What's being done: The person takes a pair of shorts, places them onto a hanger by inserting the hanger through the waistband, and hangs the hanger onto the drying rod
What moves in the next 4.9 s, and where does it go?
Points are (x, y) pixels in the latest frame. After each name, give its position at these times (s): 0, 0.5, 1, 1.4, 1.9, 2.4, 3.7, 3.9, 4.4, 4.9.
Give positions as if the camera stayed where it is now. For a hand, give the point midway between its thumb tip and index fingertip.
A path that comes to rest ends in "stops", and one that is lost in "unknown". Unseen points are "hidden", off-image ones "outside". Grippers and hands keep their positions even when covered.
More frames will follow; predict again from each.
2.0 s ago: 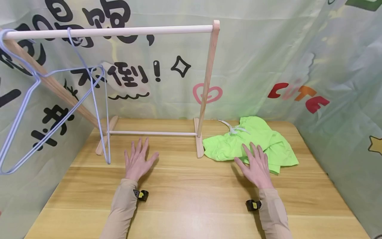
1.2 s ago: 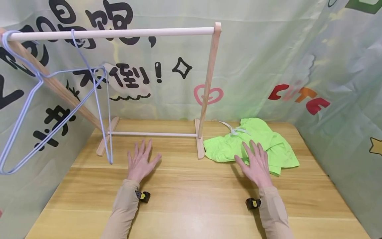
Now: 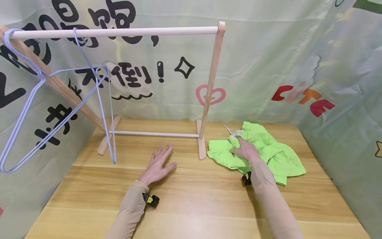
neon green shorts: (259, 150) (259, 154) (257, 160) (238, 163) (226, 166) (219, 168) (217, 170) (218, 169) (215, 168) (211, 167)
left hand: (177, 154) (178, 156) (185, 155) (195, 151) (191, 146) (194, 160) (187, 154) (185, 153) (178, 143) (168, 140)
right hand: (237, 142) (240, 144) (241, 142) (230, 141) (216, 149) (214, 151) (215, 156) (217, 155) (218, 156) (217, 152)

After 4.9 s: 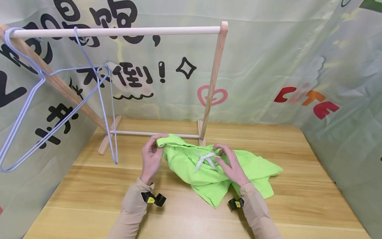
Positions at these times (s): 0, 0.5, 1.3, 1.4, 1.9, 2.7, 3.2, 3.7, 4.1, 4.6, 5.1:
neon green shorts: (212, 170) (212, 170) (213, 171) (213, 171) (213, 172) (205, 158) (199, 124) (199, 161) (196, 165) stops
left hand: (169, 141) (168, 139) (171, 141) (172, 142) (175, 144) (159, 125) (147, 85) (166, 136) (161, 147) (162, 144) (165, 144)
right hand: (218, 153) (220, 155) (227, 154) (225, 154) (226, 157) (245, 121) (269, 99) (247, 138) (239, 146) (240, 147) (242, 148)

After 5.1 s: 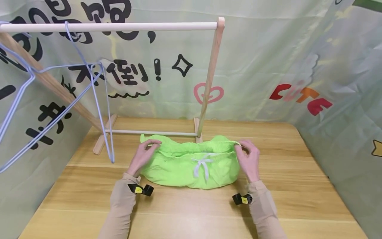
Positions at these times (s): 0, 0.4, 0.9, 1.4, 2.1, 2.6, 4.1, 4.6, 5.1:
light blue wire hanger: (100, 94) (100, 94) (100, 94) (100, 94) (106, 90) (105, 90) (115, 86) (117, 81) (123, 83)
left hand: (162, 143) (137, 129) (106, 126) (108, 124) (125, 129) (125, 127) (128, 132) (128, 131) (117, 138)

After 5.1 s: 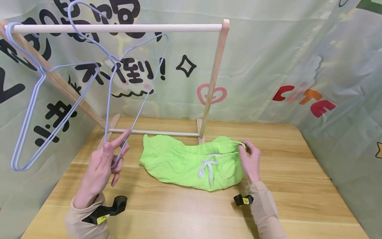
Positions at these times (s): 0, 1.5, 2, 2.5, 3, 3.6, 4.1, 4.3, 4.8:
light blue wire hanger: (128, 83) (152, 122) (152, 127) (169, 133) (187, 138) (197, 139) (198, 137) (201, 140) (213, 144)
left hand: (122, 136) (106, 160) (97, 159) (109, 158) (129, 157) (141, 145) (143, 141) (145, 143) (158, 148)

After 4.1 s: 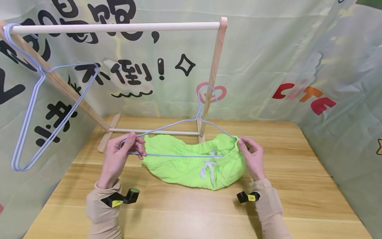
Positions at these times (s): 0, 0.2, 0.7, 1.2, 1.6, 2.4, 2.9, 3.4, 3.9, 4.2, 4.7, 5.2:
neon green shorts: (196, 165) (196, 164) (196, 164) (196, 165) (198, 165) (197, 166) (198, 165) (200, 161) (200, 159) (199, 157) stops
light blue wire hanger: (197, 136) (200, 139) (212, 142) (219, 144) (223, 141) (222, 142) (227, 137) (232, 134) (230, 135) (228, 136) stops
left hand: (142, 140) (144, 143) (157, 148) (167, 144) (174, 141) (183, 154) (178, 162) (170, 150) (165, 143) (161, 139) (155, 132) (156, 134)
right hand: (241, 140) (240, 141) (239, 143) (237, 143) (242, 142) (241, 143) (244, 141) (249, 139) (248, 140) (247, 141) stops

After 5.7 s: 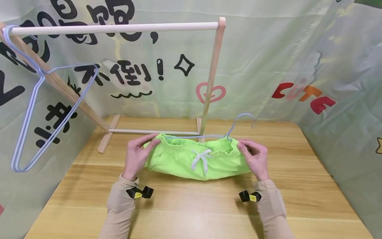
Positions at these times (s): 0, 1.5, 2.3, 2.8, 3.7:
neon green shorts: (198, 159) (199, 160) (198, 161) (195, 161) (190, 154)
light blue wire hanger: (223, 138) (199, 133) (207, 132) (208, 131) (189, 118)
left hand: (163, 139) (161, 138) (155, 148) (150, 146) (124, 139)
right hand: (241, 144) (241, 143) (252, 139) (258, 137) (265, 139)

